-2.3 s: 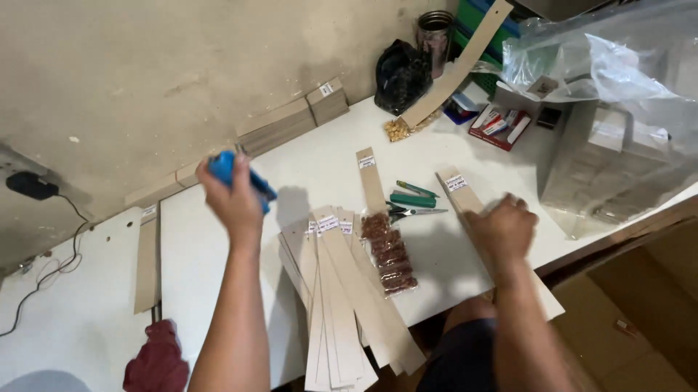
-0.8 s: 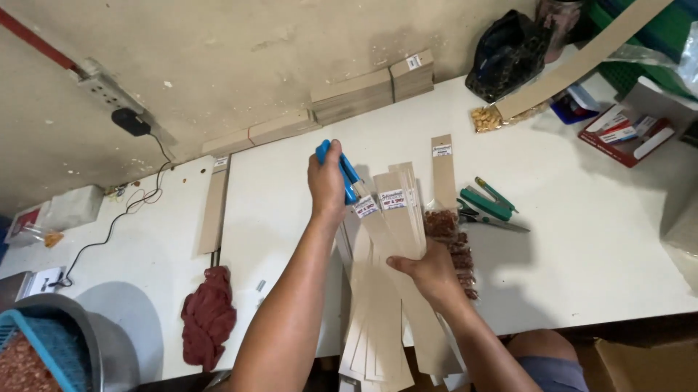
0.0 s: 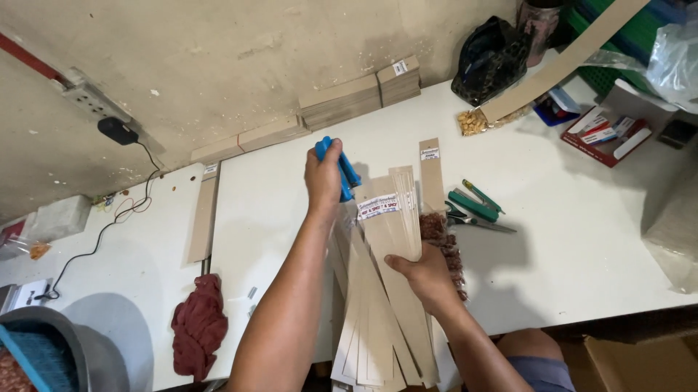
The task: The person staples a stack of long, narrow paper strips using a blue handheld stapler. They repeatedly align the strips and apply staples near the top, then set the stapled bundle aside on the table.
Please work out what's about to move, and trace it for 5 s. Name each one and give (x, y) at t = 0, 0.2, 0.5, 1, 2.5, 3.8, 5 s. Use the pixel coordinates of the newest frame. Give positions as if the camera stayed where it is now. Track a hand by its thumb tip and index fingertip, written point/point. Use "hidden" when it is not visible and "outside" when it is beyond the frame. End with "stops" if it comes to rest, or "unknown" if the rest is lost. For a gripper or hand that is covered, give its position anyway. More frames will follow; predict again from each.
right hand: (381, 251)/(389, 246) (379, 251)/(389, 246) (381, 251)/(390, 247) (383, 250)/(391, 247) (380, 249)/(391, 247) (396, 246)/(398, 248) (400, 243)/(401, 244)

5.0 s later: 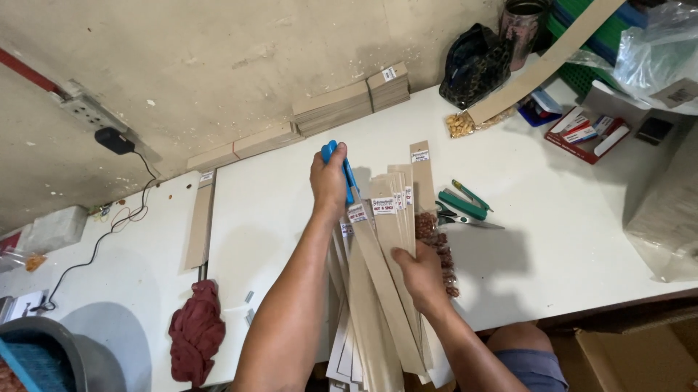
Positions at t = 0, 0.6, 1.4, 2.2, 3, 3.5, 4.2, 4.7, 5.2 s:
blue stapler: (342, 169) (347, 170) (356, 224) (470, 110) (329, 182) (333, 177) stops
small stack of paper strips: (400, 261) (403, 262) (411, 265) (402, 276) (398, 269) (403, 266) (401, 265) (403, 262) (405, 259)
single labelled paper strip: hidden hidden (385, 264) (527, 181) (547, 209) stops
left hand: (345, 145)/(340, 155) (347, 145)/(343, 157) (379, 219)/(359, 201) (498, 105)/(460, 95) (323, 156)/(322, 170) (330, 150)/(326, 161) (339, 147)/(335, 158) (337, 140)/(327, 149) (336, 146)/(331, 157)
right hand: (393, 243)/(394, 244) (379, 248)/(391, 248) (390, 241)/(402, 240) (387, 247)/(384, 243) (374, 256)/(387, 241) (378, 253)/(391, 240) stops

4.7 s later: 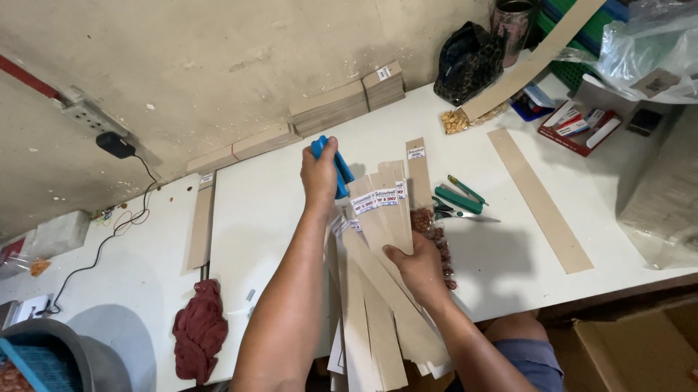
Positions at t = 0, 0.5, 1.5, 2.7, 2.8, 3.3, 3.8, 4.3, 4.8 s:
blue stapler: (336, 166) (334, 170) (334, 170) (341, 159) (345, 162) (339, 158) (339, 159) (340, 155) (350, 152)
left hand: (332, 138)/(323, 147) (332, 143)/(327, 154) (334, 144)/(328, 156) (340, 132)/(333, 144) (342, 135)/(336, 146) (336, 129)/(328, 140) (338, 132)/(335, 145) (339, 129)/(335, 140) (351, 122)/(344, 132)
right hand: (382, 243)/(392, 233) (378, 246)/(395, 237) (391, 240)/(391, 238) (383, 244)/(389, 237) (380, 246)/(389, 240) (385, 242)/(390, 237) (377, 247)/(384, 239) (382, 245)/(386, 239) (373, 254)/(378, 241)

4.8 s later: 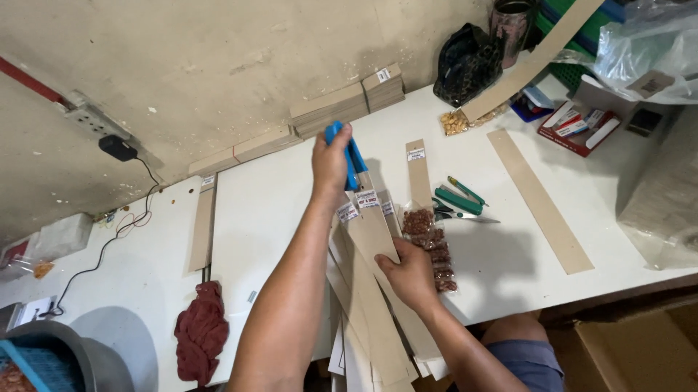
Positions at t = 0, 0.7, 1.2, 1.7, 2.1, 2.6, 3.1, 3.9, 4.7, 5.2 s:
blue stapler: (349, 155) (278, 186) (324, 320) (315, 330) (308, 335) (304, 336) (319, 360) (396, 285) (419, 314) (329, 312)
small stack of paper strips: (390, 261) (390, 276) hidden hidden hidden hidden hidden hidden hidden hidden
fanned pile of paper strips: (375, 296) (375, 296) (375, 296) (375, 296) (375, 296) (375, 296) (357, 313) (436, 253) (531, 199) (528, 196)
paper strip with red snack packets: (424, 215) (424, 215) (424, 215) (399, 226) (419, 163) (519, 77) stops
left hand: (350, 125)/(343, 135) (271, 160)/(259, 165) (345, 314)/(318, 311) (327, 314)/(314, 311) (310, 316)/(309, 312) (307, 317)/(307, 316) (323, 333)/(322, 336) (442, 288)/(419, 263) (436, 317)/(413, 283) (333, 316)/(331, 294)
right hand: (373, 256)/(378, 243) (373, 259)/(400, 228) (399, 252)/(414, 237) (388, 241)/(402, 234) (423, 184)/(414, 174) (450, 214)/(446, 218) (371, 346)/(403, 328) (454, 281)/(482, 246) (506, 238)/(540, 203) (503, 234)/(541, 200)

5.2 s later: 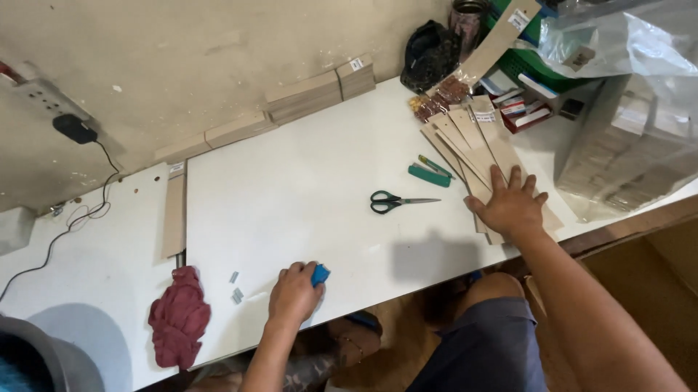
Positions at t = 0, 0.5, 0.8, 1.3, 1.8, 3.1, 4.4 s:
blue stapler: (314, 281) (305, 281) (304, 281) (303, 281) (285, 251) (284, 260) (278, 249)
fanned pile of paper strips: (485, 166) (466, 177) (457, 184) stops
single labelled paper strip: hidden hidden (502, 180) (527, 161) (363, 221) (362, 233) (349, 221)
green stapler: (431, 172) (424, 173) (411, 175) stops
left hand: (319, 284)/(315, 265) (308, 284)/(297, 274) (306, 285)/(294, 275) (305, 284)/(293, 276) (288, 252)/(276, 248) (288, 264)/(274, 260) (282, 253)/(270, 246)
right hand: (468, 195)/(497, 166) (467, 197)/(504, 185) (505, 198)/(511, 203) (533, 175)/(550, 171) (358, 280)/(375, 245) (472, 106)/(495, 100) (329, 204)/(330, 201)

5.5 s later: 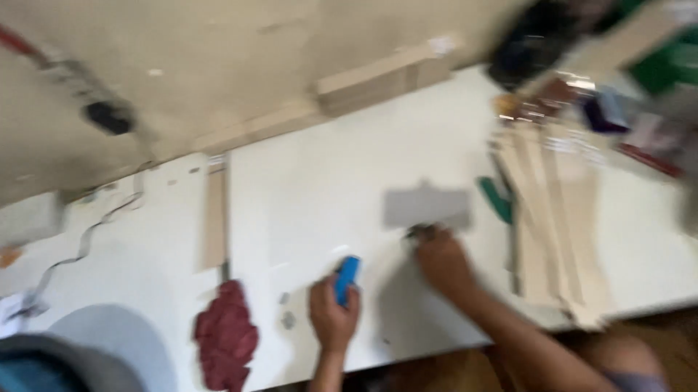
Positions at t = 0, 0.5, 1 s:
blue stapler: (346, 280) (364, 291) (632, 244)
fanned pile of paper strips: (551, 218) (551, 218) (565, 221)
dark-handled scissors: (425, 233) (645, 228) outside
left hand: (349, 285)/(336, 276) (367, 299)/(354, 283) (617, 269)/(639, 238)
right hand: (424, 248)/(420, 234) (611, 231)/(641, 230) (538, 299)/(557, 266)

